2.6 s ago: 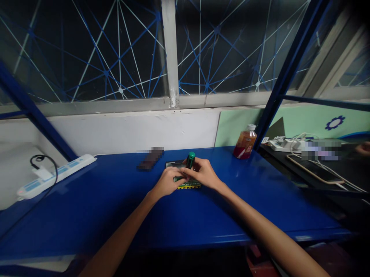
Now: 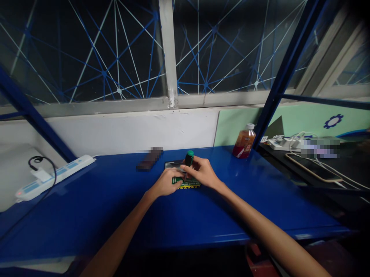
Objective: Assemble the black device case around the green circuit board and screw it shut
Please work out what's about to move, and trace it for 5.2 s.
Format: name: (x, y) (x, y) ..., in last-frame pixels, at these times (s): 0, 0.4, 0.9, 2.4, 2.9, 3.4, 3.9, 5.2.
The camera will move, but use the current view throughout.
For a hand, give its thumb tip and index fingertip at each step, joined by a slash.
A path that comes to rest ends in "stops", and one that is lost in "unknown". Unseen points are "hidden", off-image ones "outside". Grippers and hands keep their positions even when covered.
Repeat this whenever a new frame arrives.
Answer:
green and black screwdriver: (189, 160) (188, 161) (189, 160) (210, 144) (174, 153) (174, 155) stops
left hand: (181, 181)/(188, 179) (185, 179)/(189, 180) (186, 178)/(188, 178) (195, 166)/(197, 164) (174, 171)/(176, 172) stops
right hand: (183, 167)/(185, 167) (182, 168)/(184, 168) (183, 166)/(184, 166) (203, 146)/(206, 152) (167, 158)/(175, 162) (168, 160)/(176, 163) (168, 161)/(175, 164) (169, 163)/(175, 164)

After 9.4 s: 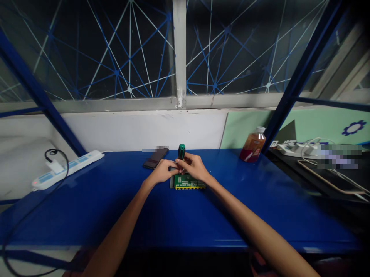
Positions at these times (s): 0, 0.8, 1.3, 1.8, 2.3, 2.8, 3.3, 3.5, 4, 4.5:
green and black screwdriver: (182, 154) (181, 155) (184, 154) (187, 151) (213, 139) (219, 156) (214, 162) stops
left hand: (179, 170)/(182, 173) (181, 172)/(182, 173) (181, 172)/(183, 173) (180, 172)/(183, 171) (198, 169)/(201, 168) (213, 163)/(211, 165) (175, 175)/(175, 173) (178, 182)/(177, 176) (179, 191)/(178, 176) (179, 194)/(177, 178)
right hand: (177, 161)/(180, 165) (176, 163)/(179, 165) (177, 162)/(179, 163) (181, 156)/(182, 159) (207, 143)/(209, 145) (217, 158)/(219, 157) (211, 164)/(216, 162) (211, 162)/(217, 159) (203, 171)/(207, 168) (201, 193)/(208, 178)

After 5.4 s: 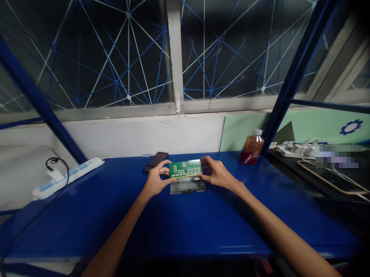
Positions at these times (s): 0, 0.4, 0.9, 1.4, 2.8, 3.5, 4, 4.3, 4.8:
left hand: (176, 179)/(172, 164) (175, 177)/(170, 162) (174, 175)/(171, 160) (174, 174)/(170, 156) (173, 168)/(169, 182) (175, 171)/(173, 184) (174, 170)/(172, 184) (171, 172)/(172, 183) (172, 167)/(168, 180)
right hand: (200, 176)/(200, 163) (198, 174)/(197, 155) (198, 173)/(197, 157) (197, 173)/(197, 157) (200, 162)/(197, 160) (199, 167)/(193, 164) (202, 161)/(200, 161) (202, 162)/(198, 162) (201, 165)/(198, 158)

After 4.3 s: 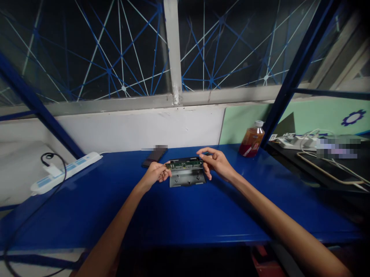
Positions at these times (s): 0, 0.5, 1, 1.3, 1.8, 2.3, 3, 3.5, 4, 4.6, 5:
green and black screwdriver: hidden hidden hidden hidden hidden (210, 158) (210, 158) (210, 158) (210, 158) (210, 159) (218, 147)
green circuit board with yellow ports: (185, 165) (183, 162) (184, 161) (184, 163) (187, 168) (187, 176) (188, 179) stops
left hand: (170, 166)/(171, 177) (170, 161)/(167, 173) (170, 162)/(172, 158) (171, 165)/(175, 160) (175, 173)/(177, 159) (178, 184)/(181, 165) (180, 189)/(183, 174) (181, 190)/(183, 178) stops
right hand: (201, 155)/(198, 155) (200, 158)/(198, 151) (200, 163)/(196, 159) (200, 162)/(197, 161) (196, 171)/(195, 164) (198, 181)/(195, 166) (199, 188)/(197, 169) (201, 188)/(198, 170) (198, 171)/(200, 160) (210, 160)/(214, 159) (216, 147)/(218, 150)

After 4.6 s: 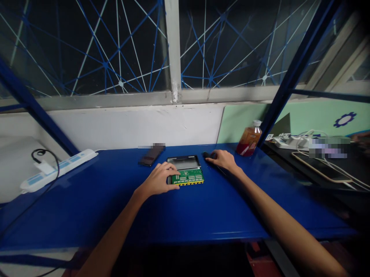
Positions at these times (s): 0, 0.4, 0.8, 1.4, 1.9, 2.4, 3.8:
green and black screwdriver: (208, 158) (216, 145) (213, 145) (212, 144) (204, 148) (202, 150) (192, 158)
left hand: (180, 187)/(182, 176) (181, 187)/(181, 176) (181, 186)/(181, 176) (185, 180)/(185, 173) (188, 179)/(187, 178) (185, 175)/(185, 178) (184, 176)/(185, 177)
right hand: (207, 159)/(212, 158) (214, 146)/(216, 149) (212, 146)/(212, 147) (211, 144)/(211, 146) (204, 150)/(203, 150) (200, 154)/(201, 152) (192, 166)/(191, 156)

